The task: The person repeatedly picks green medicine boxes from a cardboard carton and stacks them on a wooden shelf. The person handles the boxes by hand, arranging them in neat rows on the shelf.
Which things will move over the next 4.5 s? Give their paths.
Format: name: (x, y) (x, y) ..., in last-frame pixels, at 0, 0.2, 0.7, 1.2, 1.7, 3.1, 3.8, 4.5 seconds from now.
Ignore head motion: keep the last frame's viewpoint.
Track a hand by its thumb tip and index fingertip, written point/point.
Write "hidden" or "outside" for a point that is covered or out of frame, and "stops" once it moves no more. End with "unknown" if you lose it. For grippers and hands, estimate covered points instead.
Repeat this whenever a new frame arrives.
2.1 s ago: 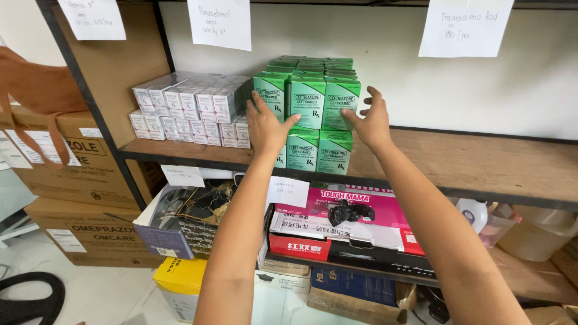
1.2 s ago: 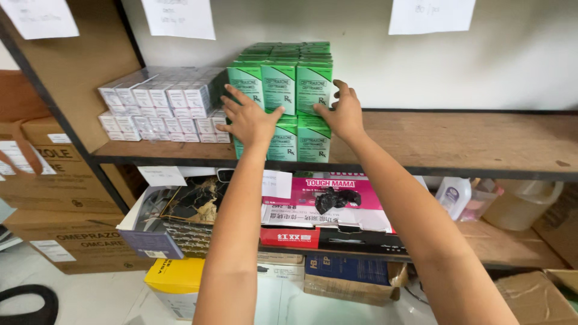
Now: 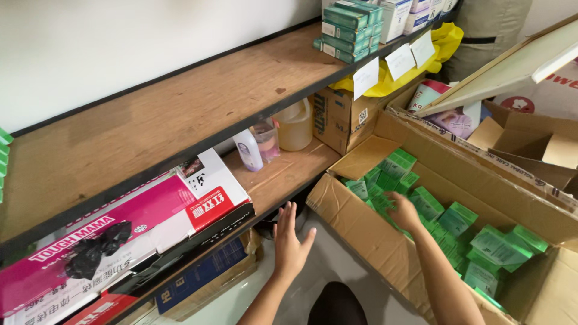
green Ceftriaxone medicine box: hidden hidden hidden (381, 201) (376, 233) (197, 232) outside outside
green Ceftriaxone medicine box: hidden hidden hidden hidden hidden (264, 201) (111, 264) (1, 290)
left hand: (314, 231)/(292, 204) (328, 230)/(313, 207) (378, 232)/(370, 214) (363, 234)/(356, 219) (373, 230)/(367, 217) (186, 237)/(181, 219) outside outside
right hand: (387, 210)/(385, 192) (373, 216)/(368, 193) (370, 221)/(364, 208) (383, 205)/(383, 205) (390, 247)/(382, 232) (279, 198)/(283, 184) (109, 297)/(127, 249) outside/(5, 293)

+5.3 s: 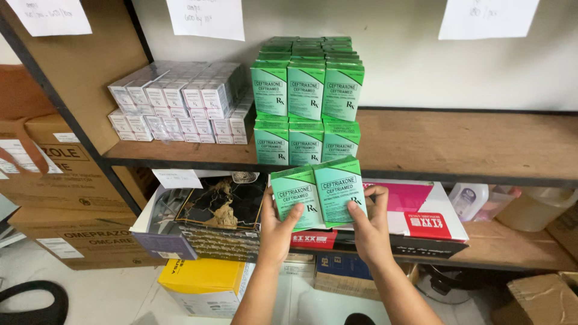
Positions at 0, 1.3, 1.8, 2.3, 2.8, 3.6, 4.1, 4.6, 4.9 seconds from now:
green Ceftriaxone medicine box: (297, 199) (261, 87) (271, 92) (270, 101) stops
green Ceftriaxone medicine box: (340, 191) (314, 91) (308, 94) (308, 103) stops
left hand: (300, 205)/(283, 183) (257, 84)/(241, 68) (272, 91)/(247, 71) (285, 129)/(240, 106) (478, 272)/(464, 232) (496, 315)/(487, 279) (471, 293)/(461, 267) (422, 210)/(407, 180) (333, 146)/(286, 117)
right hand: (351, 203)/(364, 194) (314, 106)/(338, 56) (312, 114)/(327, 73) (357, 151)/(386, 117) outside outside unknown

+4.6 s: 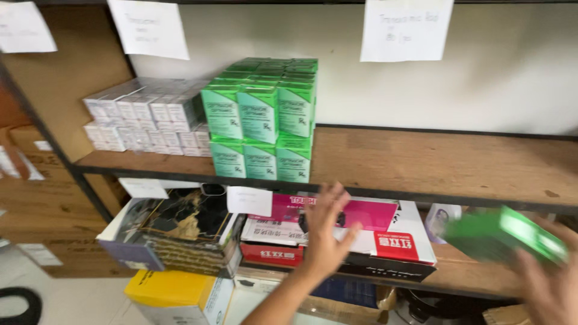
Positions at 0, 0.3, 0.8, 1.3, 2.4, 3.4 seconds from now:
green Ceftriaxone medicine box: hidden (312, 116) (295, 120) (297, 120) stops
left hand: (360, 226)/(346, 195) (274, 158)/(227, 128) (248, 134)/(196, 111) (236, 125)/(221, 114) (226, 107)/(244, 114) (241, 108)/(254, 108)

